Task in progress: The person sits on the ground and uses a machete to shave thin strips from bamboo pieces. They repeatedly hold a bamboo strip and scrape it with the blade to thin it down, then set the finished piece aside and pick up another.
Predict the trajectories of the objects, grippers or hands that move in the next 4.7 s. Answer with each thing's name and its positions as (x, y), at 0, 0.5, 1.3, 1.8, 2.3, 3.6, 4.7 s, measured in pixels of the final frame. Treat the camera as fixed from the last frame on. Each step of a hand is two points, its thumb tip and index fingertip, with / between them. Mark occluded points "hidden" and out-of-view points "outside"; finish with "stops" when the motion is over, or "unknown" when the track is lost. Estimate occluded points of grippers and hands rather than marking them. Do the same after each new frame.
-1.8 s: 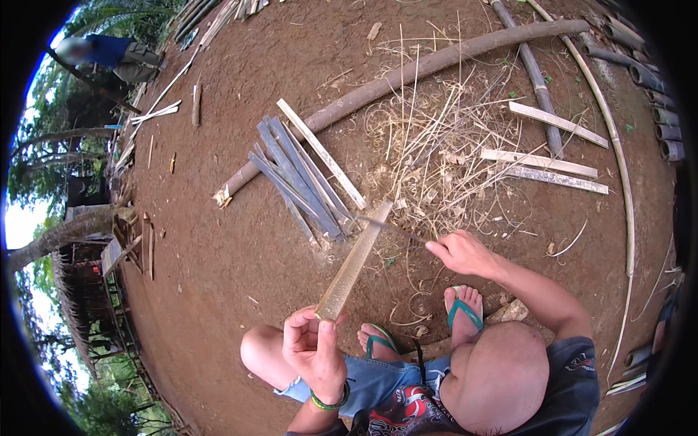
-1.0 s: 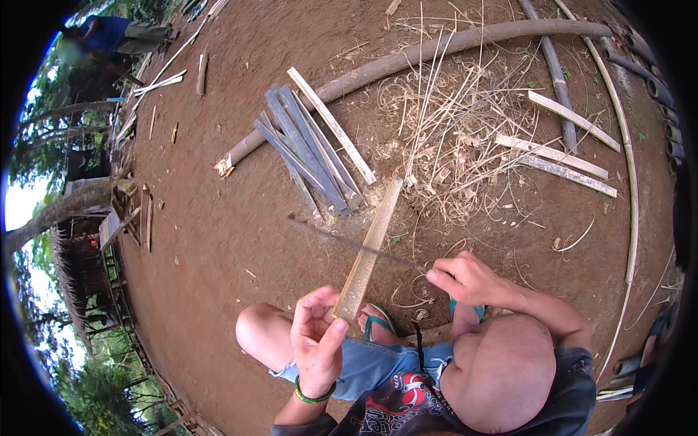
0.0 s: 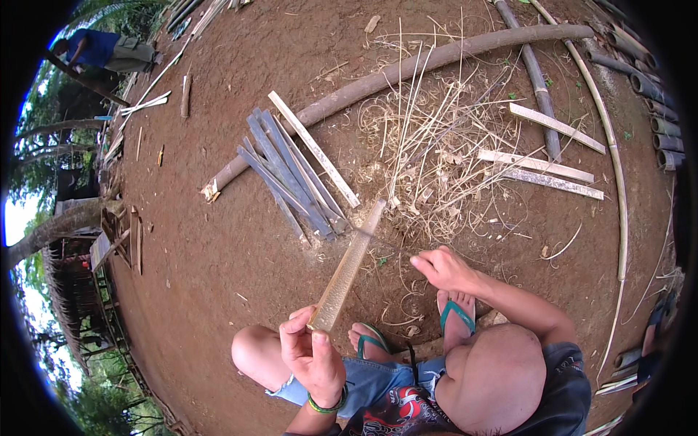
machete: (390, 244) (407, 218) (384, 198) (373, 153) outside (442, 168) (440, 174)
flat bamboo strip with one dark side: (349, 265) (349, 270) (361, 251) (393, 234) (379, 231) (377, 247) (378, 249)
left hand: (315, 335)/(303, 313) (302, 328)/(337, 284) (362, 284)/(372, 269) (400, 289)/(416, 279) (389, 289)/(397, 267) (390, 265)/(397, 262) (403, 268)/(401, 261)
right hand: (416, 255)/(432, 271) (424, 250)/(435, 259) (433, 231)/(443, 230) (469, 153)/(476, 152) (476, 57)/(490, 60) (468, 197)/(483, 188) (466, 199)/(479, 190)

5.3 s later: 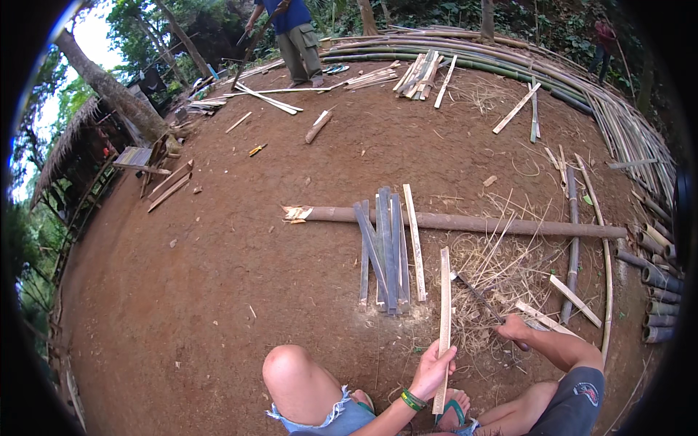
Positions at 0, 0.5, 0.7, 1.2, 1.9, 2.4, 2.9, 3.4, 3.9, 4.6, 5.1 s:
machete: (485, 305) (484, 306) (485, 305) (485, 303) (485, 304) (485, 304) (486, 304) (483, 304) (485, 304) (502, 301) (451, 295)
flat bamboo strip with one dark side: (445, 329) (446, 332) (447, 331) (441, 335) (440, 334) (442, 335) (443, 335) (441, 335) (442, 334) (437, 317) (446, 313)
left hand: (456, 348)/(454, 347) (454, 348)/(456, 340) (453, 347)/(456, 340) (446, 344)/(453, 340) (446, 343)/(452, 339) (446, 344)/(453, 340) (447, 344)/(454, 340) (448, 344)/(454, 342) (450, 345)/(455, 342) (440, 338)/(444, 325) (444, 335)/(452, 327)
right hand: (495, 329)/(506, 329) (495, 330)/(506, 328) (495, 329)/(506, 327) (494, 329)/(504, 328) (494, 329)/(504, 329) (494, 331)/(505, 327) (495, 331)/(505, 329) (495, 331)/(505, 329) (495, 332)/(504, 330) (499, 318)/(508, 320) (481, 327)/(493, 329)

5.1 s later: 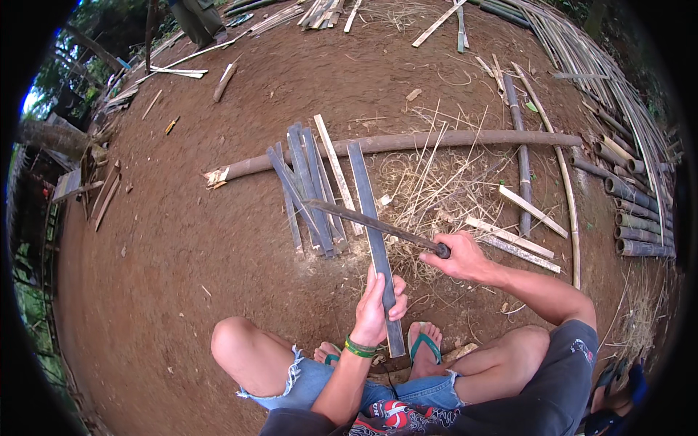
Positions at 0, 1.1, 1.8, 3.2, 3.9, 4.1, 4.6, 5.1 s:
machete: (382, 227) (373, 248) (443, 139) (360, 303) (372, 230) (352, 307) (409, 156) (365, 250)
flat bamboo strip with one dark side: (377, 249) (394, 255) (410, 247) (387, 252) (388, 261) (383, 267) (406, 277) (384, 264)
left hand: (381, 275)/(389, 263) (393, 288)/(391, 266) (409, 293)/(407, 271) (388, 287)/(379, 264) (378, 278)/(390, 261) (374, 280)/(385, 264) (392, 294)/(405, 271) (374, 282)/(383, 263)
right hand: (425, 257)/(440, 256) (436, 249)/(445, 247) (450, 202)/(460, 215) (423, 280)/(431, 274) (422, 250)/(435, 253) (417, 290)/(423, 284) (456, 182)/(460, 185) (426, 258)/(435, 261)

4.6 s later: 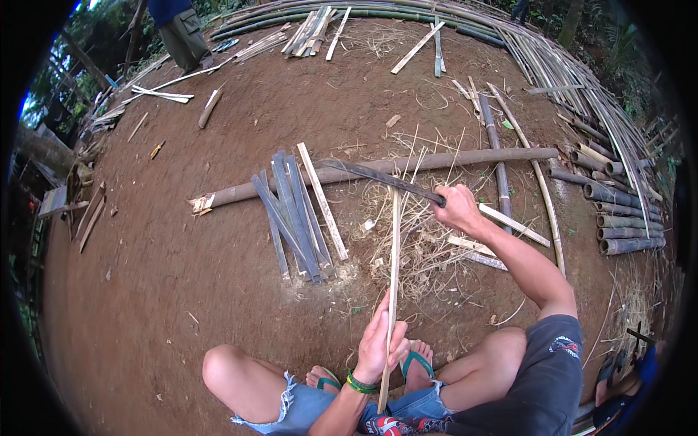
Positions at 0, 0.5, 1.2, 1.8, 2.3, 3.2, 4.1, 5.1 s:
machete: (390, 181) (352, 273) (409, 156) (384, 184) (389, 151) (342, 289) (387, 186) (342, 317)
flat bamboo strip with one dark side: (394, 296) (371, 285) (392, 284) (398, 294) (390, 280) (360, 281) (387, 292) (364, 287)
left hand: (381, 313)/(392, 291) (362, 303)/(370, 285) (386, 313)/(384, 287) (391, 321)/(388, 295) (398, 319)/(383, 289) (378, 309)/(377, 298) (401, 326)/(390, 294) (397, 332)/(382, 309)
right hand: (436, 204)/(441, 207) (412, 278)/(420, 279) (443, 204)/(449, 211) (431, 218)/(435, 224) (404, 219)/(401, 225) (402, 289)/(408, 283) (437, 196)/(442, 193) (408, 298)/(412, 290)

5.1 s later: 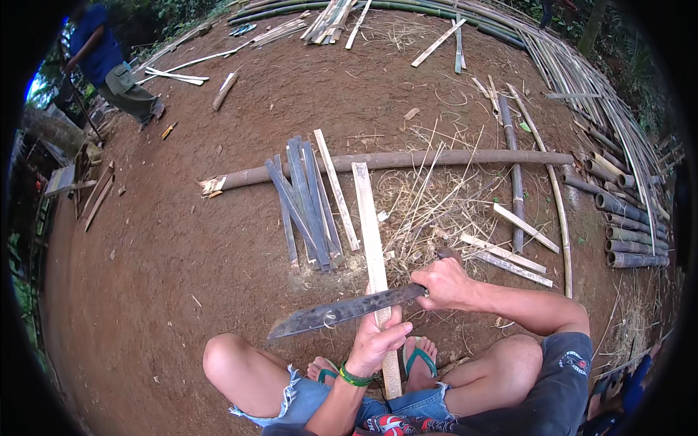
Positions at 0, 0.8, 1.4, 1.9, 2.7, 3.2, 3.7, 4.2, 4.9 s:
machete: (351, 308) (441, 137) (368, 176) (385, 172) (365, 268) (445, 132) (357, 297) (441, 130) (367, 261)
flat bamboo strip with one dark side: (377, 279) (390, 274) (396, 265) (376, 271) (383, 274) (404, 267) (389, 266) (425, 271) (387, 277)
left hand: (407, 328)/(393, 303) (409, 328)/(392, 283) (412, 312)/(385, 276) (383, 297)/(375, 274) (385, 302)/(388, 283) (400, 311)/(405, 289) (393, 305)/(392, 286) (405, 316)/(409, 294) (388, 305)/(392, 285)
right hand: (420, 293)/(424, 285) (468, 189)/(471, 191) (399, 251)/(404, 252) (412, 249)/(418, 254) (429, 258)/(433, 255) (472, 176)/(473, 178) (424, 274)/(431, 268) (469, 176)/(471, 178) (432, 253)/(436, 254)

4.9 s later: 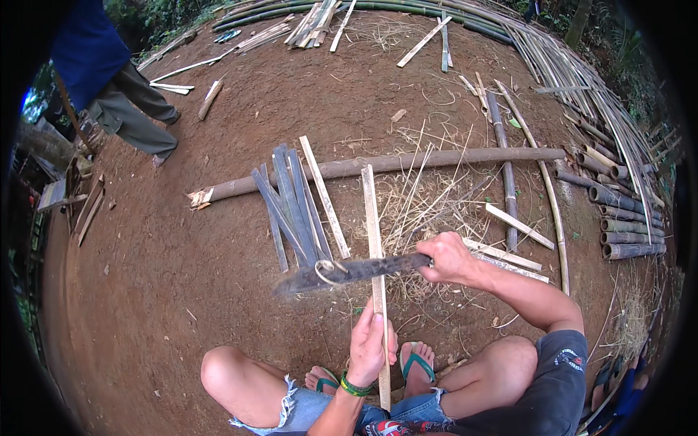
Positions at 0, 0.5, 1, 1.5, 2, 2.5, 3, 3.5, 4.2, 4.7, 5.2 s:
machete: (358, 270) (365, 233) (381, 201) (370, 221) (347, 326) (435, 140) (396, 121) (393, 112) (402, 99) (419, 98) (411, 98)
flat bamboo strip with one dark side: (378, 287) (376, 290) (398, 296) (377, 292) (371, 285) (403, 291) (405, 287) (401, 287) (410, 284) (406, 281) (403, 282)
left hand: (380, 315)/(384, 294) (371, 310)/(385, 292) (390, 321)/(403, 304) (366, 309)/(383, 288) (365, 313)/(370, 290) (374, 325)/(396, 301) (395, 324)/(397, 296) (403, 325)/(390, 295) (412, 329)/(395, 298) (410, 326)/(395, 305) (405, 324)/(393, 303)
right hand: (424, 259)/(428, 260) (429, 258)/(428, 260) (438, 223)/(440, 228) (426, 253)/(428, 255) (418, 302)/(421, 294) (461, 182)/(462, 181) (420, 191)/(423, 171) (421, 183)/(422, 178) (430, 168)/(436, 169) (439, 170)/(440, 157) (438, 176)/(440, 167)

